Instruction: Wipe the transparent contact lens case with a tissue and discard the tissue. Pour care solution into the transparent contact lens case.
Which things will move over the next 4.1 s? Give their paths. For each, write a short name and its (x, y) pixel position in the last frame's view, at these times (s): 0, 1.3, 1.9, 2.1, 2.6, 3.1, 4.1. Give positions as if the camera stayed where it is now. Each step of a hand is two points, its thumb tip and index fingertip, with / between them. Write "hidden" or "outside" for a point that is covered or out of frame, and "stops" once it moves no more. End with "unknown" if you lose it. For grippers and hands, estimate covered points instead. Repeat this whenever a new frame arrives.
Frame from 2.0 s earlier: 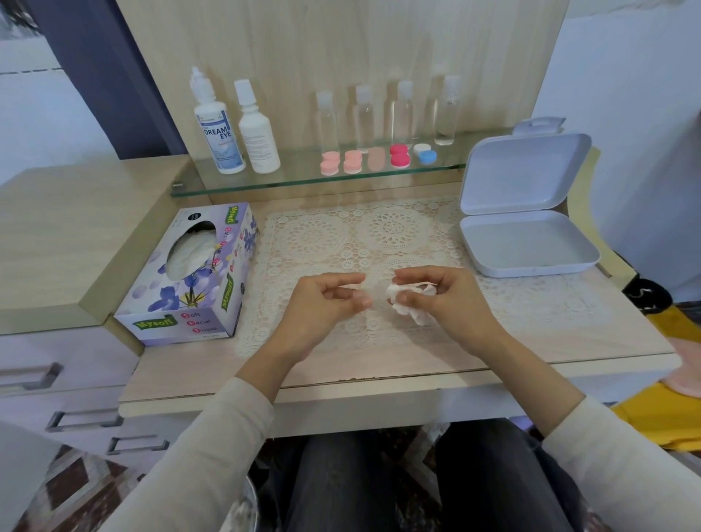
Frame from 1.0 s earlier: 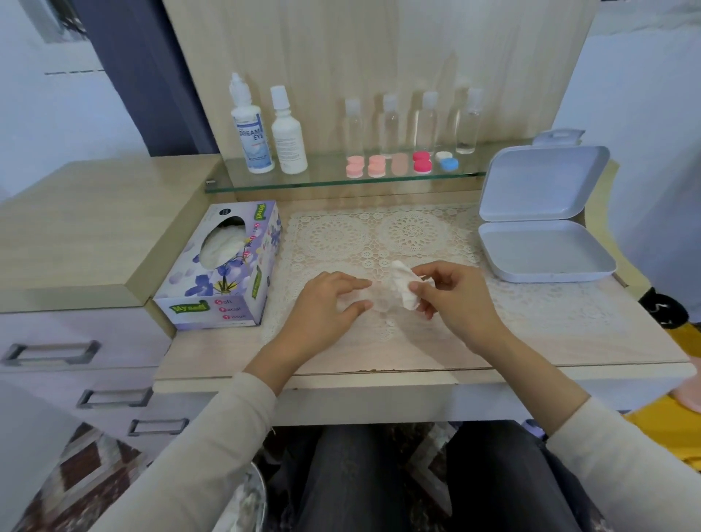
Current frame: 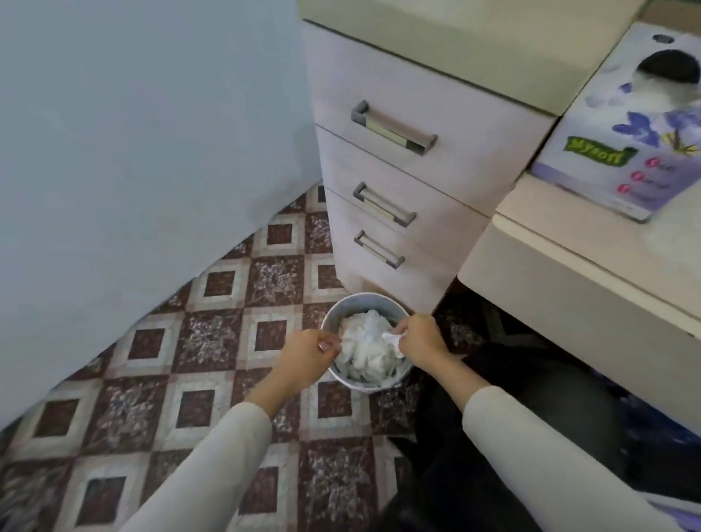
crumpled white tissue: (392, 342) (390, 348) (447, 391) (447, 391) hidden hidden hidden
left hand: (338, 341)/(340, 339) (353, 316)/(355, 309) (614, 238)/(609, 225) outside outside outside outside
right hand: (404, 338)/(393, 333) (388, 326)/(388, 307) outside/(697, 217) outside outside outside outside

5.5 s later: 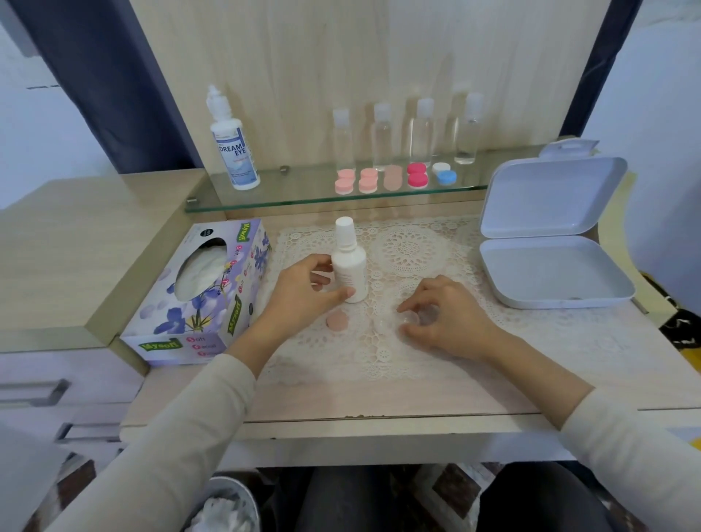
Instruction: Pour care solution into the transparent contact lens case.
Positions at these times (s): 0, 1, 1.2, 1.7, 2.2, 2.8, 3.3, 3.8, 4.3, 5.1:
transparent contact lens case: (407, 320) (375, 333) stops
white care solution bottle: (350, 272) (348, 278) (351, 278) (351, 279) (352, 279) (405, 277) (412, 286) (414, 305) (408, 302) (408, 304)
white bottle cap: (346, 231) (342, 230) (344, 236) (344, 233) (327, 203) (299, 315) stops
left hand: (352, 286)/(337, 256) (358, 235)/(339, 217) (342, 241)/(351, 213) (355, 245)/(351, 211) (360, 201)/(329, 205) (316, 319)/(309, 297) (375, 334)/(362, 310) (373, 336)/(362, 315) (374, 339)/(364, 324) (376, 341)/(363, 327)
right hand: (398, 322)/(395, 307) (339, 287)/(344, 246) (342, 288)/(346, 247) (342, 289)/(343, 249) (343, 290)/(345, 249) (392, 287)/(403, 253) (419, 308)/(412, 268) (427, 312)/(402, 279) (423, 306)/(391, 278) (421, 307)/(392, 279)

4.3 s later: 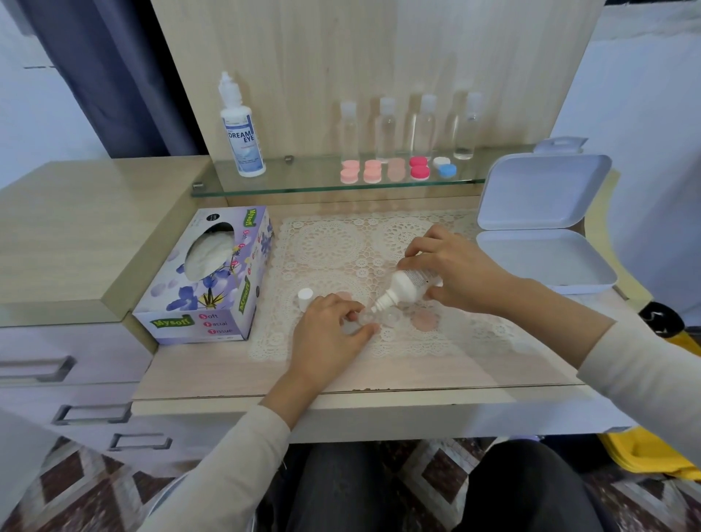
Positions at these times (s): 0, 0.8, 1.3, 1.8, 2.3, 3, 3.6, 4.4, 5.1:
white care solution bottle: (411, 286) (410, 287) (435, 286) (433, 288) (433, 288) (437, 290) (439, 281) stops
white bottle cap: (306, 296) (306, 296) (306, 296) (306, 296) (306, 296) (306, 296) (354, 266) (447, 208) (454, 234)
left hand: (379, 320)/(368, 307) (380, 321)/(368, 309) (381, 325)/(372, 303) (380, 325)/(372, 304) (378, 324)/(372, 304) (379, 324)/(371, 303) (343, 298)/(337, 279) (454, 219)/(450, 194) (461, 246)/(462, 225)
right hand: (425, 290)/(395, 263) (423, 291)/(395, 264) (446, 292)/(420, 259) (445, 296)/(418, 266) (443, 296)/(418, 265) (446, 298)/(423, 267) (431, 291)/(437, 260) (429, 292)/(450, 247) (430, 291)/(448, 246)

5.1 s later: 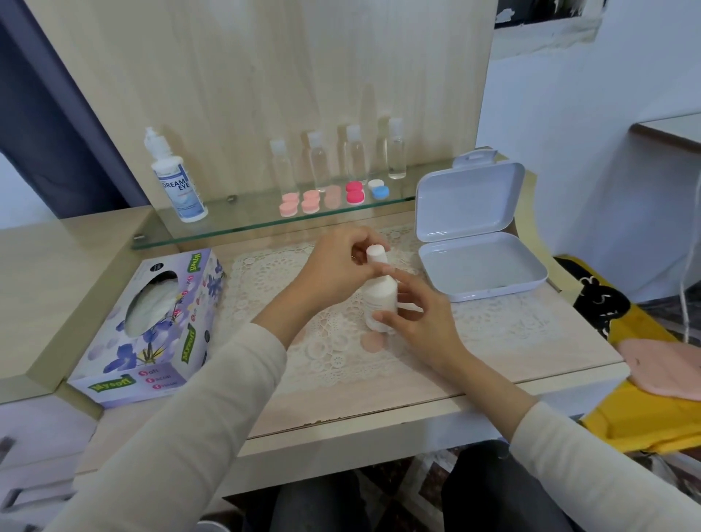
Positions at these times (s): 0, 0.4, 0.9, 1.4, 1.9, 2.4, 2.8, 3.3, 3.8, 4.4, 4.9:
translucent peach lens case cap: (292, 332) (292, 332) (292, 332) (292, 332) (292, 332) (293, 338) (288, 340) (315, 349) stops
white care solution bottle: (380, 302) (381, 301) (380, 301) (379, 301) (389, 260) stops
white bottle cap: (377, 257) (377, 256) (377, 260) (378, 261) (389, 223) stops
left hand: (391, 266)/(388, 245) (393, 258)/(392, 240) (386, 271)/(392, 241) (371, 263)/(377, 238) (273, 336)/(286, 318) (284, 345)/(305, 312) (286, 339)/(299, 314) (328, 348)/(330, 326) (335, 357)/(321, 330) (330, 347)/(326, 333) (331, 354)/(322, 333)
right hand: (372, 312)/(381, 267) (372, 312)/(384, 267) (372, 311)/(383, 268) (372, 311)/(383, 269) (377, 265)/(398, 241) (376, 296)/(380, 272) (339, 343)/(336, 318) (338, 346)/(337, 325) stops

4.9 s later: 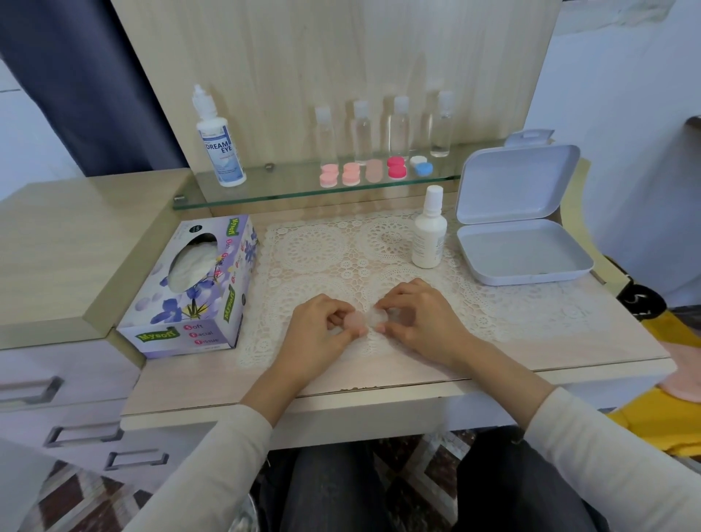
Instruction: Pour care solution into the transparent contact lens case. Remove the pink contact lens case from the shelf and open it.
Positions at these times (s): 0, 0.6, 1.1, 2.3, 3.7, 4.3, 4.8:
transparent contact lens case: (369, 320) (365, 322) (364, 322) (365, 323) (308, 201) (305, 176) hidden
translucent peach lens case cap: (355, 322) (354, 323) (353, 324) (354, 324) (303, 210) hidden hidden
translucent peach lens case cap: hidden (390, 309) (376, 320) (375, 322) (313, 194) (305, 171) hidden
left hand: (367, 326)/(358, 305) (364, 328)/(359, 305) (363, 329)/(360, 309) (363, 330)/(358, 309) (311, 206)/(308, 205) (312, 173)/(299, 186) (334, 169)/(331, 158)
right hand: (373, 324)/(371, 300) (389, 310)/(371, 299) (375, 312)/(384, 311) (373, 318)/(388, 311) (369, 293)/(366, 268) stops

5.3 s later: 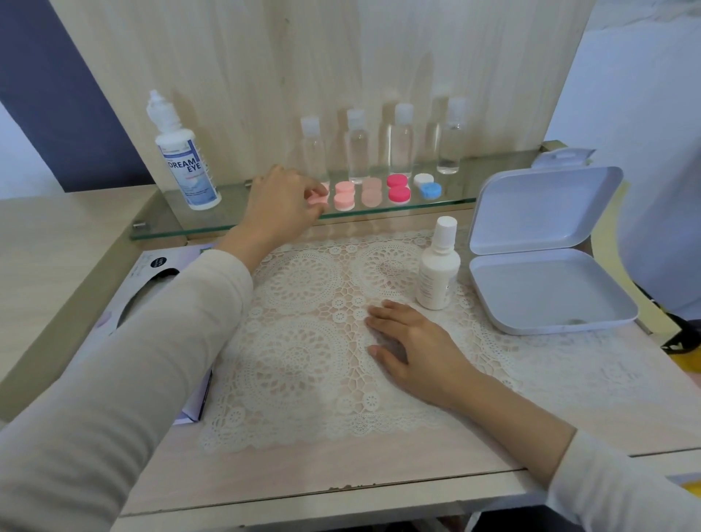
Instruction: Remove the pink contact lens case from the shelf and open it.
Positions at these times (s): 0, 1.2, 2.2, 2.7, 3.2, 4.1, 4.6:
pink contact lens case with white base: (319, 197) (358, 364) (362, 381) (360, 383) (362, 379) (358, 381) (355, 382)
pink lens case cap: (318, 199) (345, 361) (347, 381) (345, 380) (320, 386) (318, 392) (318, 392)
pink lens case cap: (322, 188) (371, 355) (376, 374) (375, 376) (379, 374) (375, 375) (374, 378)
left hand: (325, 196)/(324, 183) (333, 367)/(356, 349) (351, 396)/(355, 368) (362, 387)/(348, 371) (339, 397)/(327, 358) (358, 392)/(350, 371) (353, 391)/(346, 368)
right hand: (365, 343)/(361, 310) (367, 374)/(357, 334) (368, 384)/(366, 369) (365, 387)/(363, 369) (372, 382)/(369, 365) (367, 385)/(374, 373) (365, 390)/(362, 361)

